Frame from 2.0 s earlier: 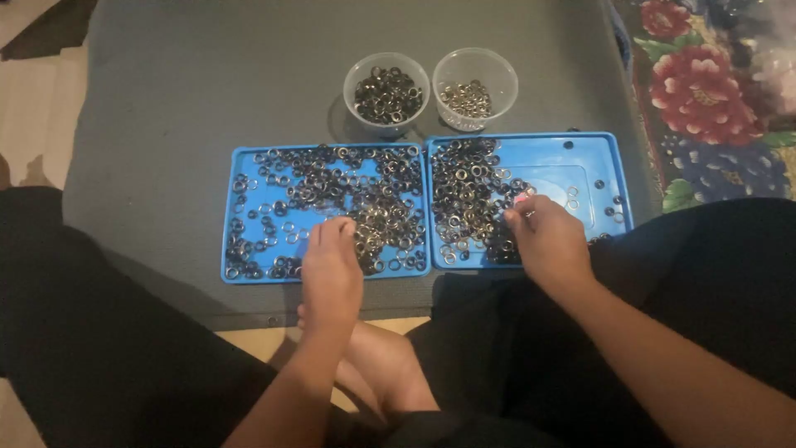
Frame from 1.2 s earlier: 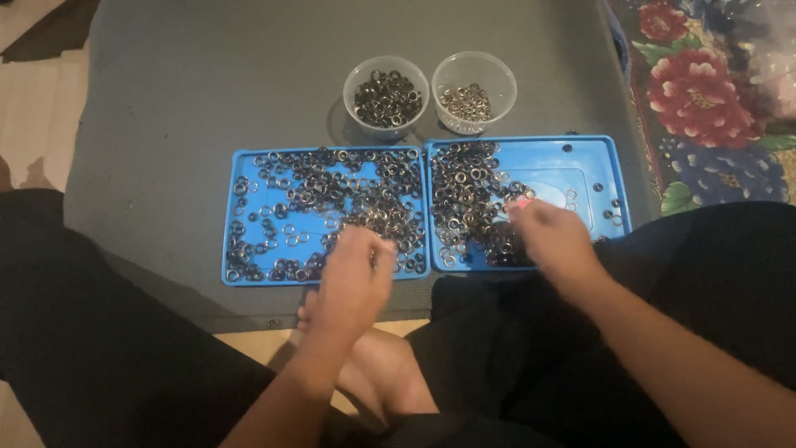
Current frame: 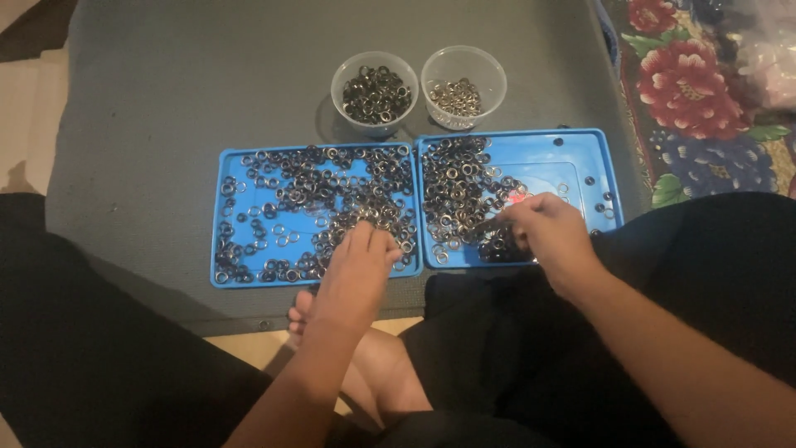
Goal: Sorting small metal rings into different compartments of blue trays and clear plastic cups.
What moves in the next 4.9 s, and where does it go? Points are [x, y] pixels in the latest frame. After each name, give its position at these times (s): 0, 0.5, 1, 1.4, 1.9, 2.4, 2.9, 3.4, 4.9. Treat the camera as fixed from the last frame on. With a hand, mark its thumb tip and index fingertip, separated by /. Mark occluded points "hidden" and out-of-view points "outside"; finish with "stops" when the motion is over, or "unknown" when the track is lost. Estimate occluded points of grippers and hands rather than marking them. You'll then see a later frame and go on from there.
left hand: [401, 254]/[385, 251] [415, 268]/[403, 261] [397, 258]/[377, 250] [364, 229]/[363, 233] [368, 228]/[361, 231] [393, 242]/[376, 248] [383, 254]/[368, 250] [381, 244]/[365, 238] [394, 251]/[375, 233]
right hand: [509, 212]/[513, 215] [514, 214]/[504, 221] [468, 255]/[472, 245] [475, 244]/[475, 230] [489, 204]/[509, 220] [463, 243]/[479, 227] [474, 233]/[478, 230] [482, 233]/[485, 226] [524, 211]/[525, 208]

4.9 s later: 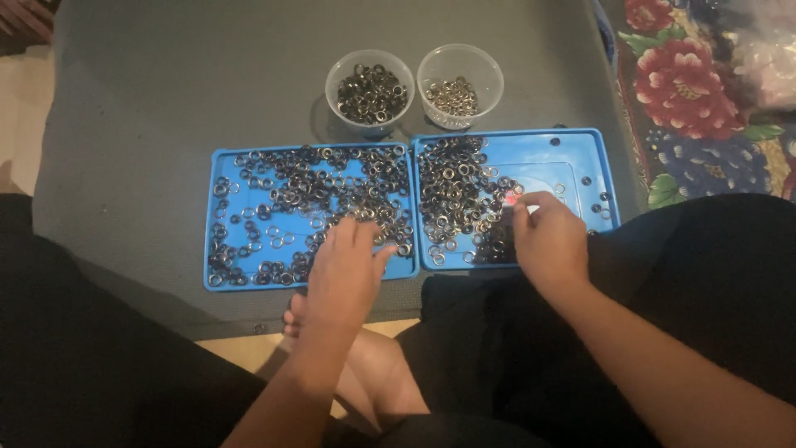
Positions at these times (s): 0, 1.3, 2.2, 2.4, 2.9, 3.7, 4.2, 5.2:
handful of dark metal rings: hidden [524, 220] hidden hidden hidden [505, 227] stops
left hand: [392, 250]/[373, 233] [372, 230]/[362, 236] [387, 241]/[368, 255] [376, 240]/[369, 246] [386, 250]/[372, 237] [374, 239]/[366, 241] [392, 250]/[382, 227] [371, 235]/[362, 237]
right hand: [522, 210]/[523, 207] [508, 214]/[518, 204] [464, 205]/[457, 212] [454, 207]/[460, 214] [465, 242]/[468, 222] [488, 222]/[491, 217] [506, 200]/[502, 221] [486, 226]/[490, 220]

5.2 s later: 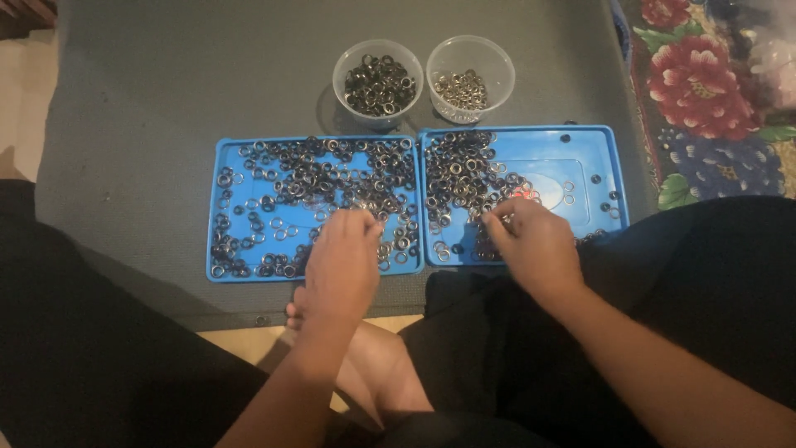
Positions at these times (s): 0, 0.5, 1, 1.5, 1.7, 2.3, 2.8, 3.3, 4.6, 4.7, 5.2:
handful of dark metal rings: [509, 223] hidden hidden hidden hidden [529, 218] [488, 218] hidden hidden hidden hidden
left hand: [377, 229]/[368, 231] [387, 227]/[372, 239] [389, 230]/[367, 222] [399, 235]/[384, 233] [399, 237]/[383, 236] [375, 233]/[374, 235] [387, 236]/[377, 234] [376, 227]/[365, 226] [368, 216]/[354, 235] [364, 214]/[350, 232] [363, 217]/[346, 226]
right hand: [493, 222]/[497, 216] [469, 244]/[481, 227] [468, 252]/[468, 234] [463, 251]/[462, 245] [464, 236]/[471, 232] [538, 181]/[525, 193] [468, 220]/[475, 210] [486, 223]/[484, 214] [500, 225]/[500, 219] [502, 222]/[503, 215] [499, 223]/[517, 223]

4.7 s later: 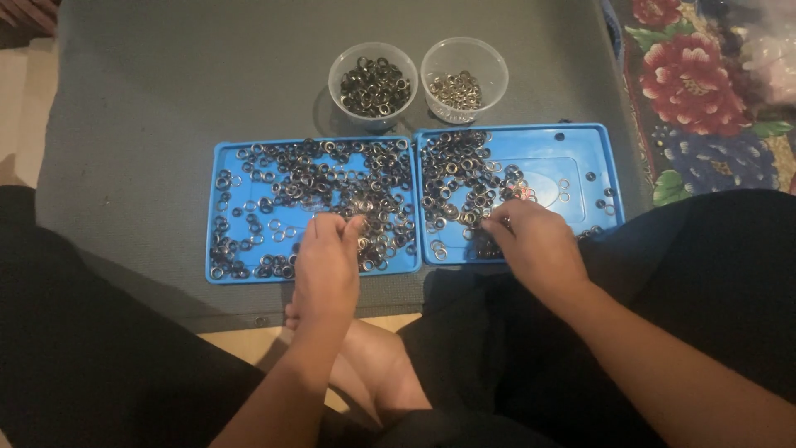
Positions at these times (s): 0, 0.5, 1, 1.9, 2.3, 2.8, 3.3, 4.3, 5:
handful of dark metal rings: hidden hidden hidden [506, 220] [513, 219] [516, 216] [398, 87] hidden hidden
small bunch of dark metal rings: hidden hidden hidden hidden [367, 119] [350, 152] hidden hidden hidden
left hand: [358, 219]/[344, 237] [357, 222]/[340, 231] [360, 225]/[355, 229] [394, 236]/[393, 224] [380, 125]/[376, 111] [368, 145]/[360, 146] [345, 242]/[334, 214] [372, 244]/[368, 216] [353, 226]/[338, 216]
right hand: [495, 224]/[496, 218] [492, 226]/[510, 225] [496, 220]/[499, 211] [499, 229]/[496, 222] [496, 232]/[499, 227] [506, 226]/[504, 221] [387, 105]/[386, 101] [479, 232]/[467, 206] [500, 219]/[502, 204]

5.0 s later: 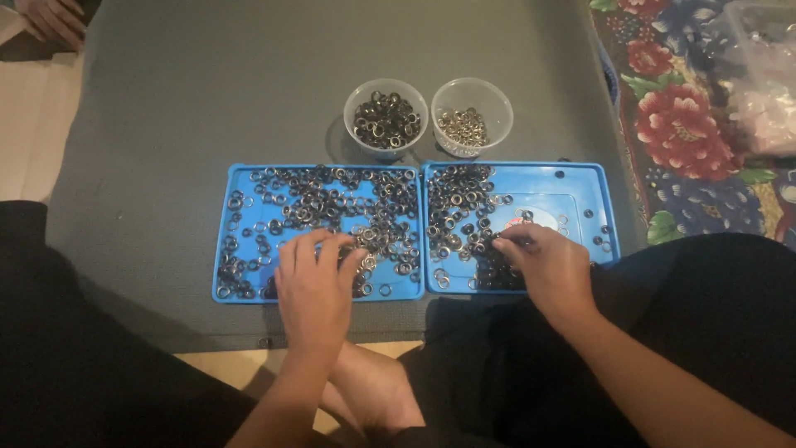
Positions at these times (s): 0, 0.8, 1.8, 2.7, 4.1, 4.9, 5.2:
few shiny metal rings: hidden [539, 242] [535, 241] [535, 240] [535, 246] [517, 255] [518, 254]
left hand: [364, 252]/[349, 242] [321, 205]/[313, 204] [330, 201]/[315, 198] [307, 224]/[306, 221] [342, 229]/[327, 235] [343, 315]/[333, 266] [341, 265]/[314, 248]
right hand: [507, 251]/[508, 236] [518, 237]/[517, 223] [515, 239]/[513, 232] [515, 241]/[517, 227] [508, 238]/[514, 239] [498, 254]/[505, 251] [499, 254]/[506, 252]

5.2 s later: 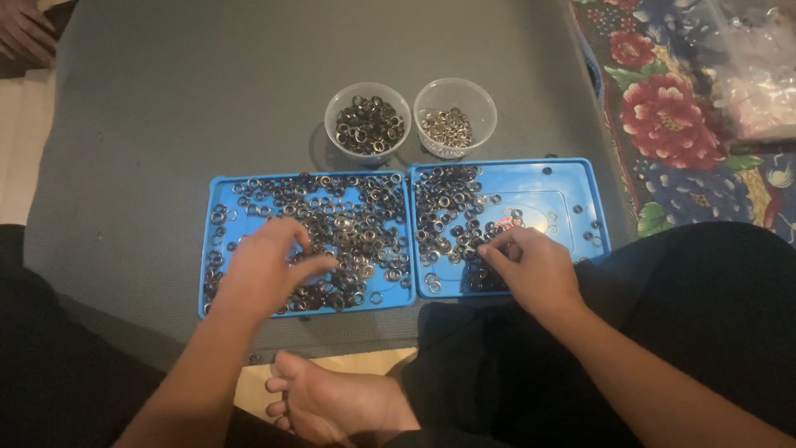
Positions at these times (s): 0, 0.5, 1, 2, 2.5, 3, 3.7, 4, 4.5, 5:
few shiny metal rings: [510, 251] [509, 252] [509, 250] [522, 253] [498, 256] [488, 261] [510, 249] [518, 239] [537, 251] [501, 237]
left hand: [331, 268]/[304, 252] [311, 255]/[301, 251] [287, 245]/[284, 247] [303, 262]/[309, 254] [311, 252]/[308, 251] [329, 262]/[323, 253] [336, 248]/[329, 250] [320, 238]/[313, 248] [356, 265]/[343, 265] [337, 228]/[326, 240]
right hand: [491, 252]/[498, 250] [491, 248]/[498, 248] [494, 252]/[494, 240] [511, 229]/[511, 226] [486, 263]/[490, 255] [472, 274]/[475, 255] [496, 249]/[499, 245] [501, 235]/[509, 238] [532, 223]/[530, 221] [489, 240]/[488, 222]

